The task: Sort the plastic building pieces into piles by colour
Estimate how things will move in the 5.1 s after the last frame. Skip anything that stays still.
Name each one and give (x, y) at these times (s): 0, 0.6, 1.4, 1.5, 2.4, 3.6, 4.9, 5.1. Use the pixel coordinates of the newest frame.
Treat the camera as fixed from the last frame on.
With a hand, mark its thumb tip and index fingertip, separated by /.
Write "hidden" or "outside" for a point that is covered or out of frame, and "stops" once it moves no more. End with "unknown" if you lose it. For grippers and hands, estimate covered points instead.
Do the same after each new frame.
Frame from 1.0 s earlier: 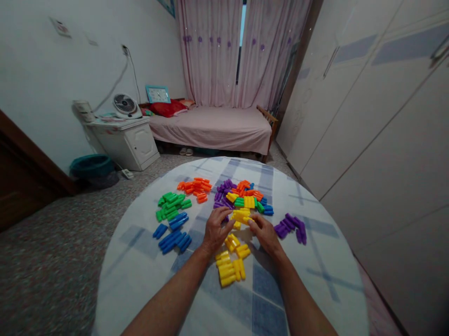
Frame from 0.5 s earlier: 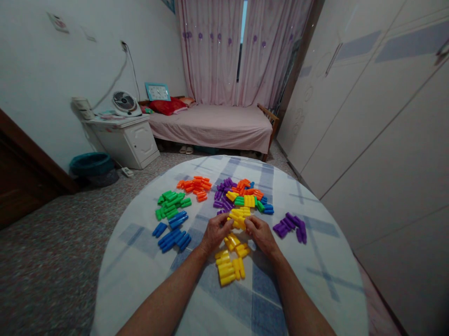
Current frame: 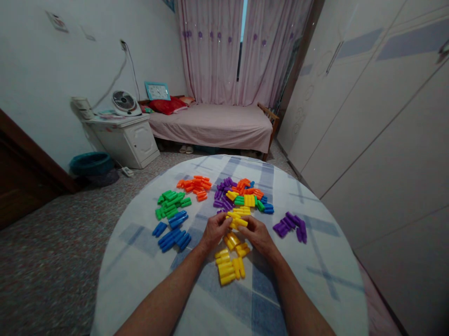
yellow building piece: (240, 222) (244, 226) (232, 241) stops
wide yellow building piece: (232, 217) (223, 212) (229, 219) (228, 221) (237, 262) stops
yellow building piece: (243, 211) (243, 211) (243, 211) (243, 211) (242, 212) (243, 217) stops
small yellow building piece: hidden hidden hidden hidden hidden (214, 219) (220, 227) (219, 243)
left hand: (233, 219)/(234, 221) (222, 210)/(223, 214) (227, 217)/(229, 217) (226, 217)/(229, 214) (219, 212)/(222, 216) (219, 214)/(222, 213) (220, 217)/(222, 219) (226, 227)/(227, 230)

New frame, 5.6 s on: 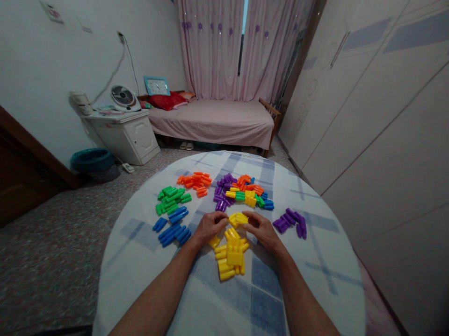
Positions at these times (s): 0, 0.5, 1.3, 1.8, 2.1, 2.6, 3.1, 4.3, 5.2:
yellow building piece: (234, 221) (234, 221) (237, 222) (236, 222) (236, 224) (232, 231) (233, 234) hidden hidden
yellow building piece: (241, 218) (237, 232) (240, 234) (240, 234) hidden hidden hidden hidden hidden
left hand: (226, 221)/(230, 221) (227, 219)/(230, 217) (231, 224)/(235, 219) (232, 224)/(235, 218) (231, 224)/(235, 216) (230, 223)/(234, 221) (234, 225)/(235, 229) stops
right hand: (243, 226)/(242, 214) (242, 224)/(237, 227) (245, 221)/(240, 220) stops

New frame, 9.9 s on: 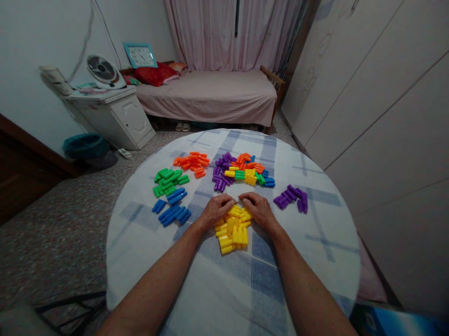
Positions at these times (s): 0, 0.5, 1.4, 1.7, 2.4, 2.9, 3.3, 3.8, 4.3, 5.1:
wide yellow building piece: (250, 175) (250, 175) (250, 175) (250, 175) (250, 175) (250, 175) (250, 175) (250, 176) (250, 178) (246, 195)

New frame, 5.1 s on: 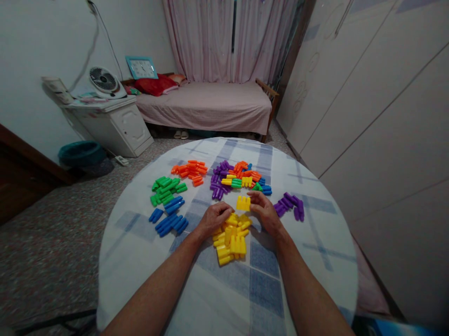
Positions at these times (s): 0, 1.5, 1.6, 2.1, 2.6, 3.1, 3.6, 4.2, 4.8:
wide yellow building piece: (243, 203) (234, 205) (234, 205) (236, 202) (238, 202) (247, 208) (235, 217) (242, 221) (242, 221)
left hand: (231, 210)/(234, 215) (231, 210)/(235, 213) (231, 210)/(235, 212) (231, 212)/(236, 205) (232, 213)/(237, 209) (232, 211)/(236, 210) (232, 209)/(236, 211) (232, 208)/(233, 214) (231, 206)/(232, 213)
right hand: (251, 206)/(249, 196) (240, 209)/(235, 202) (239, 209)/(236, 201) (240, 209)/(235, 200) (239, 207)/(237, 199) (250, 204)/(244, 199) (240, 217)/(234, 211) (248, 191)/(246, 178) (246, 187)/(245, 178)

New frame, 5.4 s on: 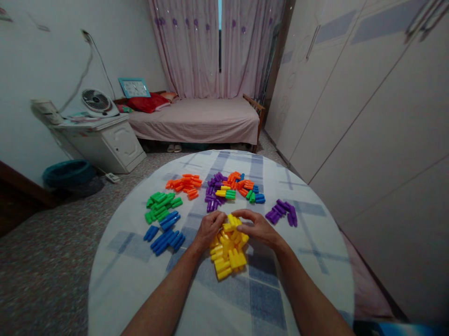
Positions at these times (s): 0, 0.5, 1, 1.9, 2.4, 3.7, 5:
small yellow building piece: (221, 193) (221, 193) (221, 193) (223, 192) (213, 241) (207, 255) (207, 255)
yellow building piece: (226, 189) (226, 189) (226, 189) (226, 189) (226, 189) (227, 189) (229, 199)
green building piece: (231, 194) (231, 194) (231, 194) (231, 194) (231, 194) (231, 194) (239, 204)
left hand: (225, 213)/(228, 221) (223, 213)/(228, 220) (224, 210)/(227, 208) (223, 194)/(224, 192) (213, 239)/(215, 232) (225, 191)/(228, 187) (228, 198)/(225, 198)
right hand: (237, 227)/(233, 215) (237, 221)/(232, 216) (245, 216)/(239, 214) (245, 217)/(239, 215) (245, 217)/(239, 214) (246, 217)/(239, 214) (243, 215)/(241, 203)

